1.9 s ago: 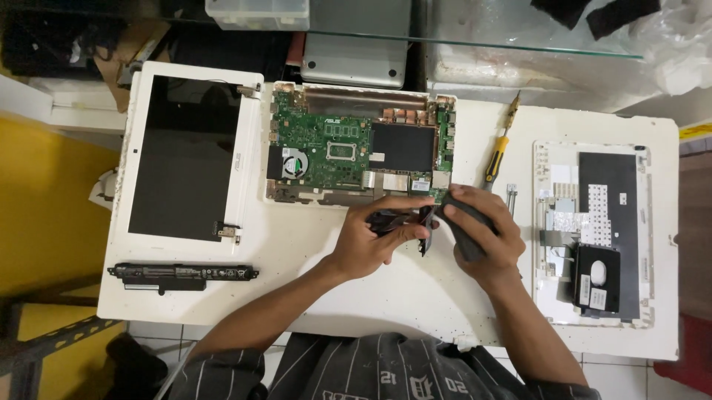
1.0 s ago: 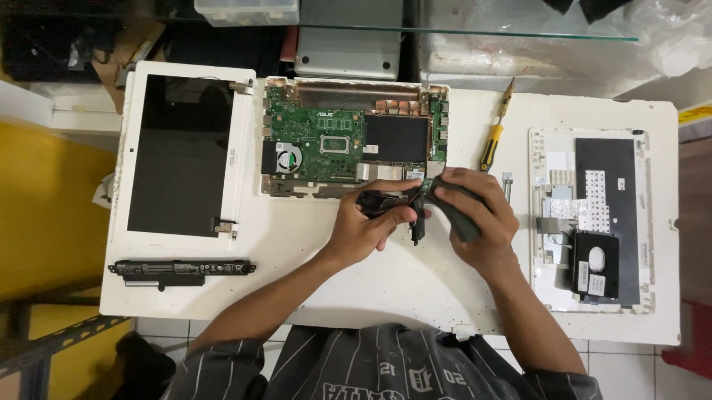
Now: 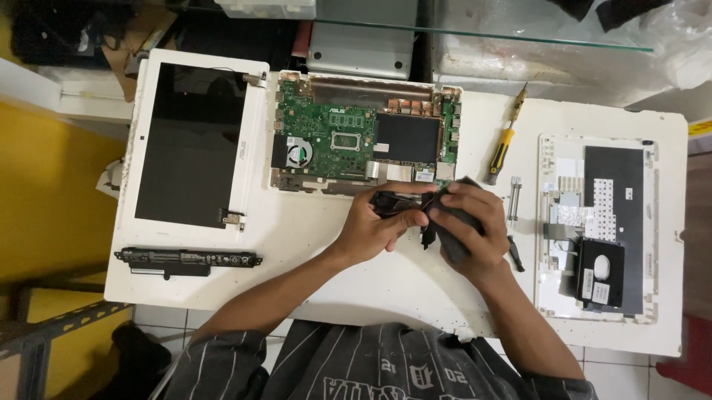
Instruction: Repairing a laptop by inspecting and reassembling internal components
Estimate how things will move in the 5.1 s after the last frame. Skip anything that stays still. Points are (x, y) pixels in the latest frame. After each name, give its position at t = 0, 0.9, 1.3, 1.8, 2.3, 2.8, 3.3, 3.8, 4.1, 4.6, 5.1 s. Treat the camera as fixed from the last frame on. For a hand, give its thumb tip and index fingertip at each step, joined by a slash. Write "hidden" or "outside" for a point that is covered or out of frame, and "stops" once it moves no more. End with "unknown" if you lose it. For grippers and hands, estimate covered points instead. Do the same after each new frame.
black laptop speaker assembly: (400, 203) (393, 200) (395, 201) (393, 196) (390, 190) (391, 192) (398, 203) (391, 189) (395, 196) stops
dark gray sponge: (456, 222) (452, 224) (462, 213) (448, 222) (447, 217) (448, 216) (454, 217) (451, 213) (457, 207) (455, 220) (449, 223)
left hand: (427, 218)/(430, 184) (418, 215)/(421, 184) (421, 222)/(422, 186) (416, 214)/(420, 181) (414, 211)/(417, 178) (414, 210)/(417, 177) (422, 219)/(425, 186) (414, 206)/(413, 173) (419, 215)/(417, 181) (417, 217)/(419, 187) (415, 214)/(416, 181)
right hand: (443, 210)/(435, 212) (431, 213)/(426, 216) (439, 208)/(435, 212) (424, 229)/(423, 216) (425, 212)/(420, 212) (424, 210)/(420, 213) (429, 207)/(424, 209) (431, 206)/(422, 208) (435, 201)/(427, 204) (429, 222)/(423, 222) (427, 222)/(421, 222)

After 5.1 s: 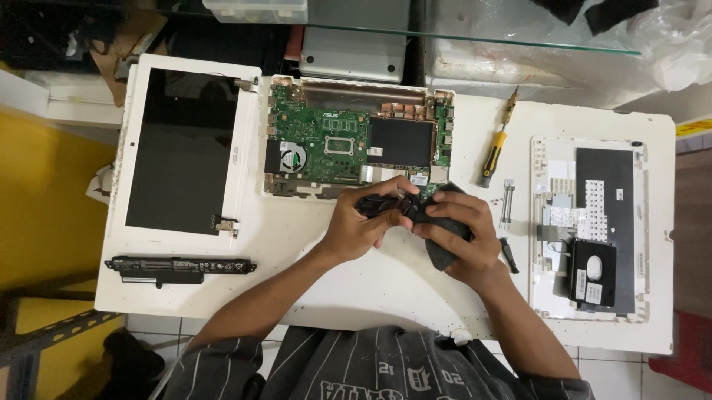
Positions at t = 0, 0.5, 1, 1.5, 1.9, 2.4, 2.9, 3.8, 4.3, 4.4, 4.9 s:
black laptop speaker assembly: (390, 204) (391, 208) (389, 203) (388, 201) (388, 199) (386, 197) (390, 206) (388, 199) (382, 196) (382, 192) (399, 209)
dark gray sponge: (445, 229) (447, 231) (451, 218) (446, 220) (444, 223) (449, 219) (445, 241) (438, 240) (436, 238) (428, 243) (461, 232)
left hand: (411, 220)/(411, 187) (412, 221)/(413, 189) (411, 219)/(410, 185) (408, 215)/(406, 183) (407, 213)/(405, 184) (406, 211)/(403, 182) (412, 219)/(410, 191) (413, 212)/(410, 183) (398, 197)/(403, 185) (399, 193)/(404, 183) (422, 212)/(424, 198)
right hand: (423, 228)/(417, 228) (425, 227)/(419, 230) (428, 219)/(421, 221) (421, 219)/(418, 220) (417, 221)/(417, 221) (423, 222)/(422, 222) (419, 241)/(418, 240) (408, 238)/(410, 236) (405, 240)/(407, 236) (403, 245)/(402, 241) (434, 235)/(432, 231)

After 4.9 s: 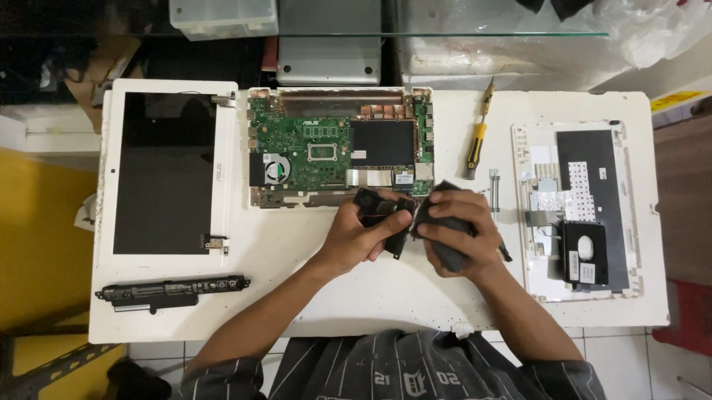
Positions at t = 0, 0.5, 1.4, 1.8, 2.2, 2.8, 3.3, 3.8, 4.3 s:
black laptop speaker assembly: (385, 211) (383, 210) (382, 207) (374, 201) (377, 205) (372, 203) (381, 206) (383, 204) (384, 201)
dark gray sponge: (447, 228) (448, 222) (440, 229) (439, 226) (436, 222) (432, 217) (436, 221) (434, 207) (436, 212)
left hand: (408, 212)/(409, 198) (406, 213)/(407, 197) (404, 208)/(407, 197) (396, 200)/(399, 189) (395, 204)/(399, 191) (391, 202)/(382, 184) (399, 215)/(392, 200) (397, 206)/(401, 202) (398, 204)/(402, 199)
right hand: (422, 234)/(419, 230) (422, 234)/(418, 230) (420, 242)/(417, 234) (417, 235)/(412, 231) (412, 228)/(409, 224) (411, 206)/(413, 198) (416, 210)/(412, 205) stops

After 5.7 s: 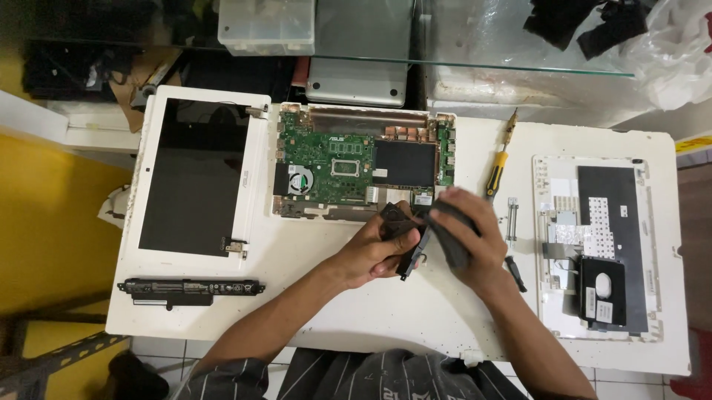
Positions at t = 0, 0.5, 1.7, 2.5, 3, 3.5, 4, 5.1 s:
black laptop speaker assembly: (403, 226) (399, 221) (399, 224) (398, 224) (393, 217) (396, 219) (383, 209) (383, 218)
dark gray sponge: (453, 230) (447, 251) (446, 235) (442, 251) (450, 237) (450, 233) (439, 249) (433, 248)
left hand: (417, 230)/(416, 228) (419, 227)/(413, 223) (418, 232)/(410, 232) (416, 228)/(411, 227) (410, 218)/(404, 216) (414, 223)/(408, 222) (399, 203)/(407, 187) (402, 219)/(404, 207)
right hand: (432, 230)/(429, 224) (429, 239)/(428, 234) (427, 232)/(424, 226) (430, 241)/(427, 237) (430, 232)/(423, 227) (428, 231)/(424, 225) (426, 243)/(431, 234) (421, 256)/(412, 241)

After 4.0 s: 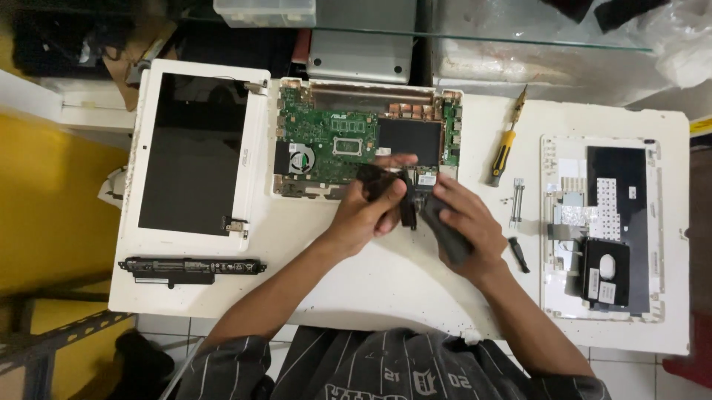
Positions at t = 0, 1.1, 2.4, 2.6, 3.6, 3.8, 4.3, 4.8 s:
black laptop speaker assembly: (388, 186) (388, 195) (383, 191) (388, 193) (388, 199) (390, 202) (374, 179) (402, 200)
dark gray sponge: (446, 227) (440, 225) (444, 224) (445, 220) (449, 215) (450, 219) (449, 217) (453, 210)
left hand: (405, 179)/(413, 163) (408, 196)/(410, 183) (402, 193)/(408, 181) (412, 198)/(414, 186) (411, 200)/(412, 185) (415, 202)/(415, 188) (394, 179)/(396, 166) (422, 209)/(422, 185)
right hand: (433, 221)/(437, 211) (427, 233)/(418, 218) (423, 236)/(421, 218) (424, 228)/(420, 212) (427, 218)/(425, 206) (428, 222)/(427, 215) (428, 215)/(426, 210) (438, 201)/(431, 199)

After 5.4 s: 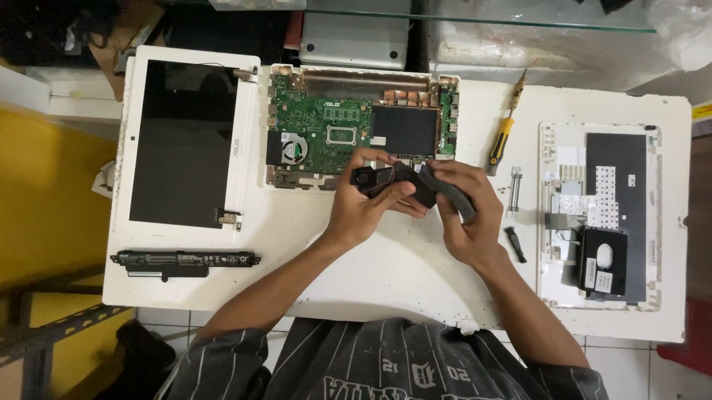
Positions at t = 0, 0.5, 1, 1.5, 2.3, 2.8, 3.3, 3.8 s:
black laptop speaker assembly: (389, 179) (395, 181) (398, 183) (402, 191) (404, 193) (407, 197) (399, 197) (402, 198)
dark gray sponge: (451, 193) (458, 193) (466, 187) (454, 198) (459, 191) (458, 187) (449, 204) (456, 195)
left hand: (414, 188)/(401, 163) (420, 194)/(424, 160) (419, 195)/(425, 168) (426, 207)/(430, 186) (423, 208)/(426, 195) (425, 208)/(427, 197) stops
right hand: (440, 190)/(440, 177) (448, 188)/(443, 174) (451, 188)/(442, 189) (443, 192)/(432, 191) (448, 190)/(435, 187) (449, 188)/(437, 185) (439, 204)/(428, 199) (444, 186)/(434, 187)

